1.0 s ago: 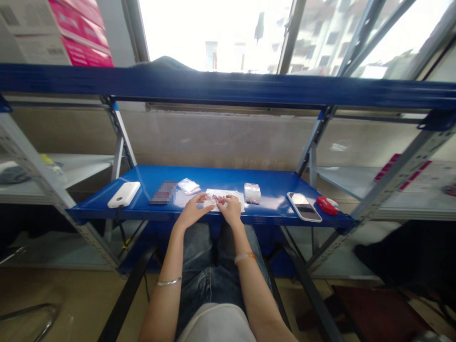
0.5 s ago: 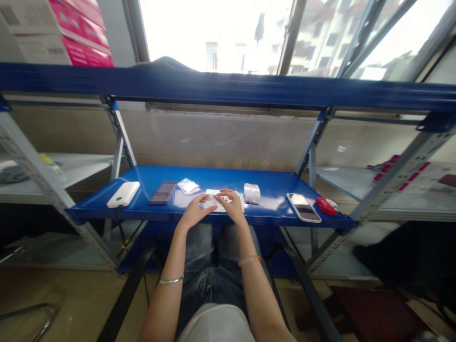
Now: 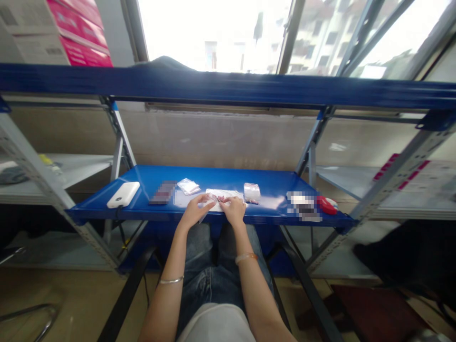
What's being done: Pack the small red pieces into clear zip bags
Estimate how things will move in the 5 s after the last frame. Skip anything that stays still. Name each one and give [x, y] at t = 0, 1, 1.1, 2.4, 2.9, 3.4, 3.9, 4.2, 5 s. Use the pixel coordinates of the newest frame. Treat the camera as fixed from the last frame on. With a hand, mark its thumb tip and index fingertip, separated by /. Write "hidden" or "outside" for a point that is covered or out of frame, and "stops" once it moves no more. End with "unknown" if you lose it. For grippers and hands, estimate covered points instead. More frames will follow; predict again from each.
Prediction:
left hand: [215, 203]/[212, 197] [215, 203]/[214, 195] [214, 202]/[213, 195] [206, 198]/[205, 191] [207, 199]/[206, 192] [212, 204]/[212, 194] [211, 203]/[211, 193] [211, 205]/[210, 190] [209, 201]/[207, 191]
right hand: [222, 202]/[224, 203] [216, 190]/[214, 193] [217, 192]/[216, 193] [219, 203]/[223, 202] [224, 205]/[226, 206] [213, 193]/[212, 196] [219, 206]/[221, 205] [221, 206]/[221, 205] [222, 203]/[222, 203]

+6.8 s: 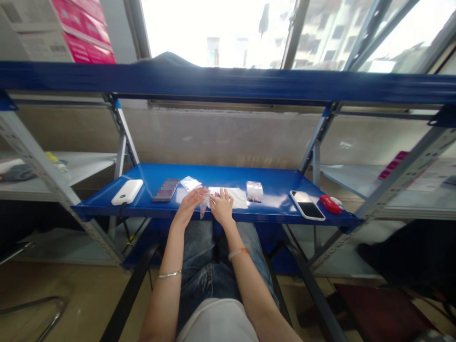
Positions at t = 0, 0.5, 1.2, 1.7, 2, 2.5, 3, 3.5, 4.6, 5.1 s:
clear zip bag: [204, 204] [203, 204] [204, 203] [204, 201] [205, 200] [206, 199] [202, 200] [202, 200] [209, 198] [213, 201]
left hand: [205, 197]/[206, 187] [204, 196]/[205, 187] [205, 197]/[205, 187] [207, 196]/[205, 186] [208, 198]/[205, 187] [211, 202]/[208, 189] [203, 192]/[199, 186] [205, 194]/[200, 185] [213, 196]/[207, 186] [214, 192]/[207, 186]
right hand: [211, 200]/[209, 196] [215, 200]/[214, 199] [219, 204]/[221, 202] [222, 206]/[224, 205] [221, 193]/[222, 195] [216, 187]/[213, 190] [226, 197]/[227, 197] [225, 199]/[226, 198] [218, 192]/[215, 188] [212, 198]/[211, 191]

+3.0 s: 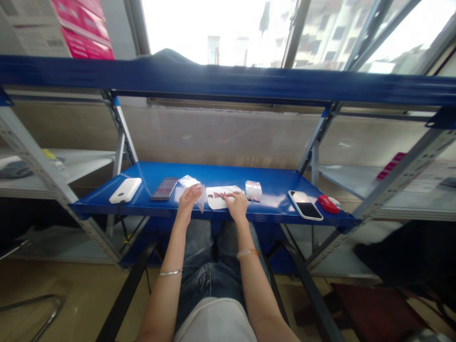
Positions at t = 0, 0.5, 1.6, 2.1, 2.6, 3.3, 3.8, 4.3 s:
clear zip bag: [201, 199] [201, 199] [208, 197] [212, 200] stops
left hand: [202, 191]/[198, 185] [205, 193]/[199, 184] [212, 195]/[206, 185] [213, 192]/[206, 185] [209, 190]/[207, 190] [208, 191]/[207, 191] [210, 191]/[211, 190] [212, 192]/[212, 191]
right hand: [225, 196]/[226, 196] [224, 199]/[225, 198] [217, 192]/[214, 187] [211, 197]/[210, 191] [221, 189]/[220, 190] stops

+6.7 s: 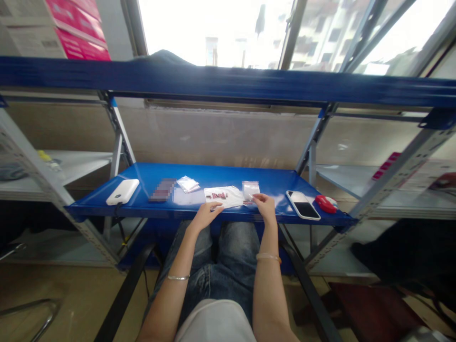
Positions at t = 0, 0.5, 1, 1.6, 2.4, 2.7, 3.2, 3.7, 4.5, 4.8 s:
clear zip bag: [187, 185] [187, 185] [187, 185] [187, 184] [189, 195] [189, 194] [207, 191] [211, 195] [214, 200] [214, 202]
left hand: [224, 208]/[225, 205] [217, 207]/[218, 207] [218, 208]/[219, 207] [198, 194]/[194, 185] [194, 201]/[194, 200] [192, 200]/[193, 199] [208, 191]/[210, 190] [210, 192]/[212, 193] [215, 192]/[217, 198] [214, 191]/[214, 199]
right hand: [253, 197]/[252, 196] [257, 199]/[263, 191] [248, 200]/[247, 196] [222, 196]/[219, 194] [203, 203]/[200, 203] [203, 202]/[199, 202] [210, 188]/[207, 193] [213, 190]/[212, 195] [212, 189]/[216, 198] [214, 189]/[215, 200]

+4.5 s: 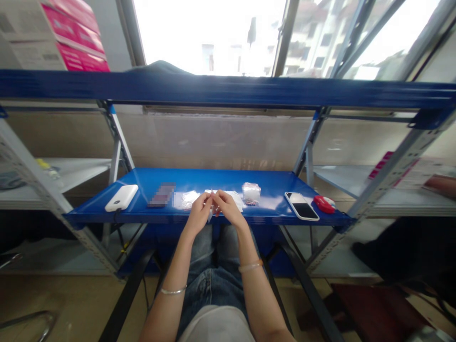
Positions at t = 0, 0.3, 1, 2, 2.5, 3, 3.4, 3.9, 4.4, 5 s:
clear zip bag: [212, 204] [213, 206] [212, 203] [211, 202] [210, 204] [202, 200] [195, 201] [195, 203] [198, 207] [198, 206]
left hand: [214, 196]/[216, 202] [212, 194]/[213, 203] [211, 198]/[211, 206] [212, 197]/[212, 203] [214, 213]/[215, 191] [210, 206]/[203, 189] [203, 201]/[195, 189] [205, 204]/[197, 192] [208, 201]/[201, 194] [206, 200]/[200, 192]
right hand: [211, 193]/[215, 202] [212, 193]/[214, 204] [214, 199]/[215, 207] [212, 201]/[209, 198] [212, 210]/[208, 197] [220, 196]/[217, 191] [208, 199]/[209, 198] [210, 191]/[211, 191] [210, 191]/[210, 190] [213, 197]/[212, 196]

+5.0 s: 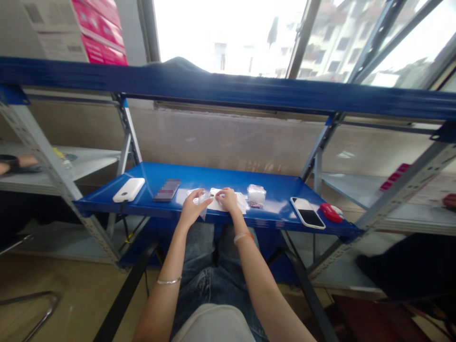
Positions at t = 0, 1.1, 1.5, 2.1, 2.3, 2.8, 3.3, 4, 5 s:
clear zip bag: [203, 204] [205, 206] [205, 206] [206, 206] [206, 205] [206, 205] [208, 205] stops
left hand: [211, 198]/[205, 190] [214, 202]/[209, 191] [213, 201]/[209, 191] [213, 202]/[209, 191] [214, 201]/[209, 191] [214, 202]/[209, 191] [216, 203]/[212, 191] [219, 206]/[216, 193] [219, 207]/[215, 194]
right hand: [217, 196]/[216, 195] [225, 201]/[223, 198] [233, 201]/[230, 196] [230, 200]/[228, 198] [231, 201]/[229, 196] [230, 202]/[227, 196] [229, 201]/[227, 200] [225, 191]/[222, 191] [224, 192]/[225, 193]

